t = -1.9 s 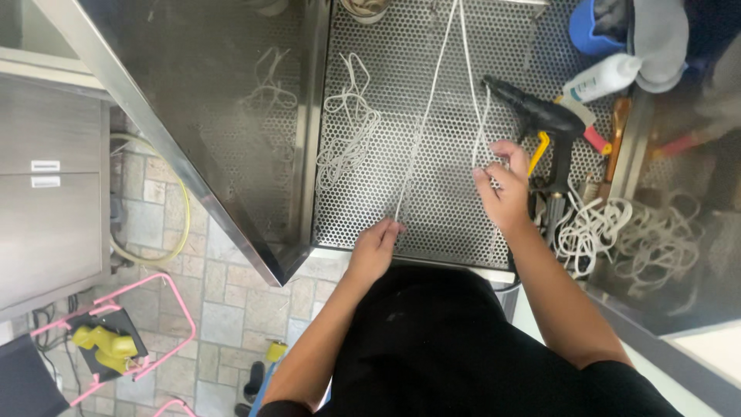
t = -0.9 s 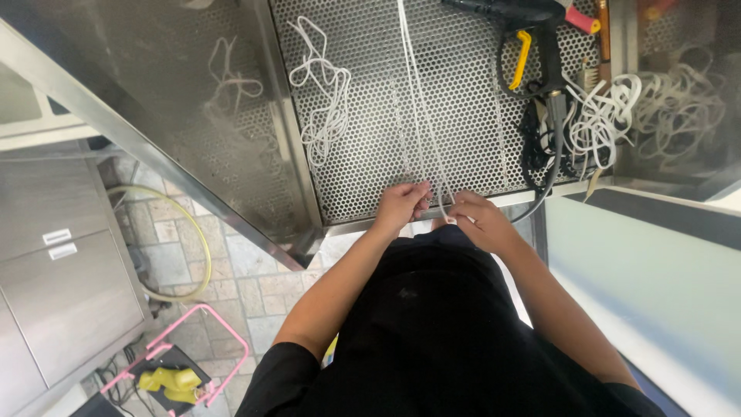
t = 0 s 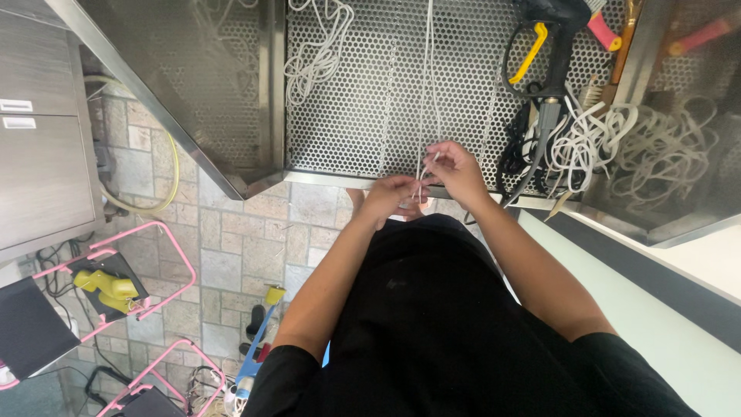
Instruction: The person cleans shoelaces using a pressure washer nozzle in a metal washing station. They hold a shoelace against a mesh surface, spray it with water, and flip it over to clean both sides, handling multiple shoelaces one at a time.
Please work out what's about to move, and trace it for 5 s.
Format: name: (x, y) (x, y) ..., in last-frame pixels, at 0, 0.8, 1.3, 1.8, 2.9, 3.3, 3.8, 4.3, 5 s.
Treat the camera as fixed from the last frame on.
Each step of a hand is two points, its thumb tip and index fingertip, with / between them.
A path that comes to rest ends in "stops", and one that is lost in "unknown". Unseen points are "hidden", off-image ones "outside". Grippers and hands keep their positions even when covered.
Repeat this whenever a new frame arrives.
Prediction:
black spray gun with yellow trigger: (558, 23) (564, 16) (573, 40) (560, 278) (488, 354) (483, 343) (482, 334) (488, 299) (495, 238)
white shoelace: (427, 93) (420, 85) (418, 90) (425, 127) (427, 133) (429, 140) (426, 144) stops
left hand: (417, 182)/(422, 185) (403, 203)/(407, 205) (401, 205)/(408, 205) (415, 217)/(423, 219) (428, 210)/(432, 215) (427, 215)/(432, 217) (426, 220)/(430, 218) (423, 221)/(427, 219) (420, 222)/(426, 221)
right hand: (429, 164)/(427, 152) (544, 68)/(581, 46) (541, 120)/(546, 82) (567, 339)/(521, 306) (479, 399)/(456, 394) (473, 389)/(453, 381) (471, 380)/(454, 375) (470, 353)/(456, 349) (465, 299)/(459, 286)

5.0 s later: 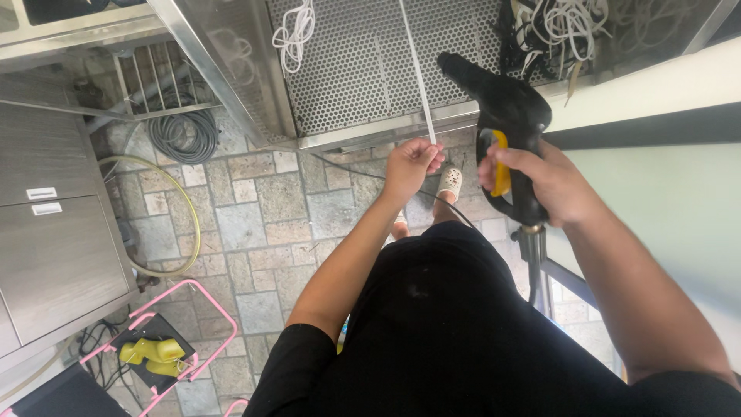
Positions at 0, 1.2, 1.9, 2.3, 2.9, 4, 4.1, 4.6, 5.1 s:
black spray gun with yellow trigger: (509, 111) (475, 53) (540, 69) (522, 89) (516, 57) outside outside outside outside
white shoelace: (417, 70) (435, 12) (407, 21) (404, 19) (403, 13) (403, 4) (397, 4) outside outside
left hand: (435, 147)/(441, 147) (454, 64)/(453, 67) (428, 94)/(431, 95) (426, 98)/(432, 100) (427, 98)/(433, 100) (424, 97)/(430, 101) (422, 98)/(427, 103) (413, 100)/(414, 112) (409, 102)/(412, 111)
right hand: (500, 156)/(491, 157) (472, 100)/(473, 84) (533, 102)/(534, 112) (515, 119)/(522, 141) (506, 92)/(514, 111) (477, 1)/(481, 14) (467, 14)/(473, 28) outside outside

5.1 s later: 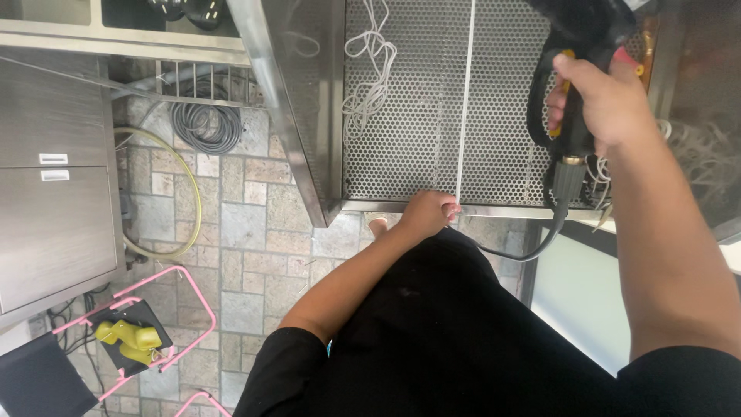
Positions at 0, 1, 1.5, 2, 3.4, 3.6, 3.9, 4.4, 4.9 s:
black spray gun with yellow trigger: (585, 28) (604, 18) (607, 139) (621, 159) (600, 169) (602, 177) (610, 185) (596, 181) (623, 123)
white shoelace: (465, 98) (458, 88) (445, 82) (446, 77) (457, 82) stops
left hand: (455, 204)/(455, 212) (445, 194)/(446, 199) (434, 140)/(422, 128) (429, 140)/(420, 138) (449, 166)/(446, 168) (450, 166)/(449, 166) (453, 169)/(450, 170) (456, 173)/(451, 173) (458, 174)/(453, 174)
right hand: (563, 60)/(562, 77) (569, 59)/(560, 76) (576, 175)/(560, 174) (586, 192)/(568, 193) (563, 199)/(550, 209) (563, 208)/(552, 220) (568, 217)/(565, 236) (556, 209)/(552, 224) (573, 158)/(568, 172)

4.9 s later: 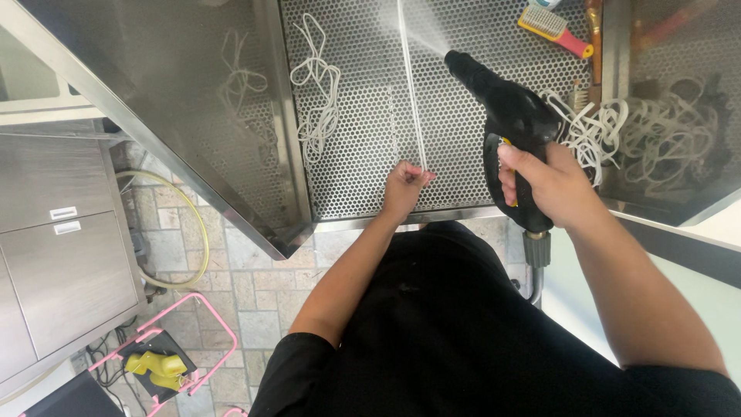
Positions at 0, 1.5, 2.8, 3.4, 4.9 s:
black spray gun with yellow trigger: (518, 118) (464, 63) (485, 57) stops
white shoelace: (412, 87) (379, 91) (429, 116) (497, 161) hidden
white shoelace: (318, 95) hidden hidden hidden (331, 74)
left hand: (426, 173)/(421, 174) (375, 163)/(381, 161) (430, 165)/(434, 161) (485, 226)/(502, 195) (345, 109)/(339, 105)
right hand: (503, 152)/(504, 165) (469, 76)/(467, 78) (506, 264)/(490, 259) (502, 185)/(489, 186) (486, 115)/(490, 83)

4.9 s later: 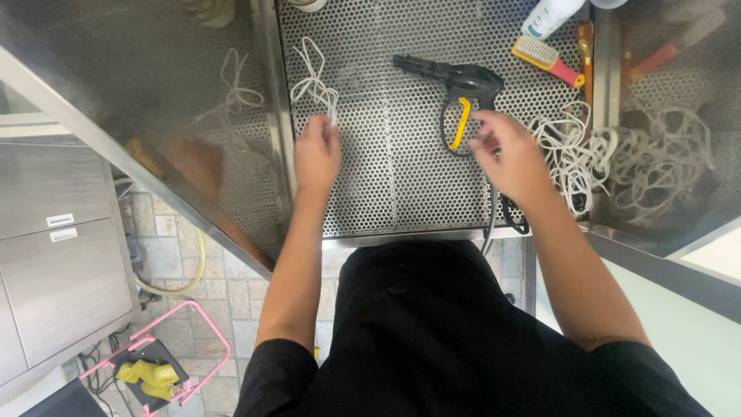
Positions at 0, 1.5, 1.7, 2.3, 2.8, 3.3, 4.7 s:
white shoelace: (318, 98) (407, 47) (397, 45) (394, 35) (400, 34) (399, 38) outside
left hand: (334, 131)/(328, 126) (354, 133)/(349, 132) (355, 128)/(350, 128) (360, 125)/(356, 123) (363, 122)/(359, 120) (364, 125)/(360, 124) (366, 137)/(360, 147)
right hand: (472, 146)/(476, 115) outside outside outside outside outside (495, 186)/(487, 193)

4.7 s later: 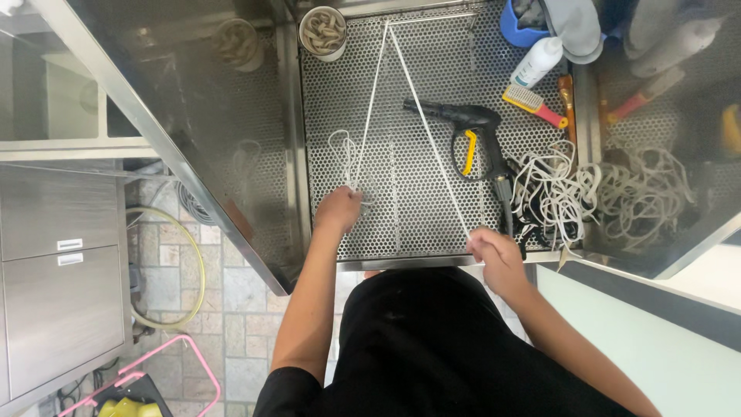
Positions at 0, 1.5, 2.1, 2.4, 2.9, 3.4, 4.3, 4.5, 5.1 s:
black spray gun with yellow trigger: (475, 123) (475, 123) (475, 123) (475, 123) (475, 123) (486, 148) outside outside outside
white shoelace: (390, 35) (437, 170) (419, 220) (419, 232) (420, 233) (420, 227) (434, 265) (439, 263) (444, 276)
left hand: (360, 192)/(354, 201) (459, 291)/(455, 296) (423, 322)/(421, 326) (418, 326)/(414, 330) (420, 330)/(416, 332) (421, 340)/(419, 342) (438, 345)/(440, 344) (444, 342)/(446, 339) (454, 340)/(456, 336)
right hand: (479, 241)/(471, 247) (463, 277)/(458, 271) (426, 306)/(426, 304) (423, 312)/(426, 311) (418, 312)/(416, 307) (482, 201)/(496, 178) outside outside outside

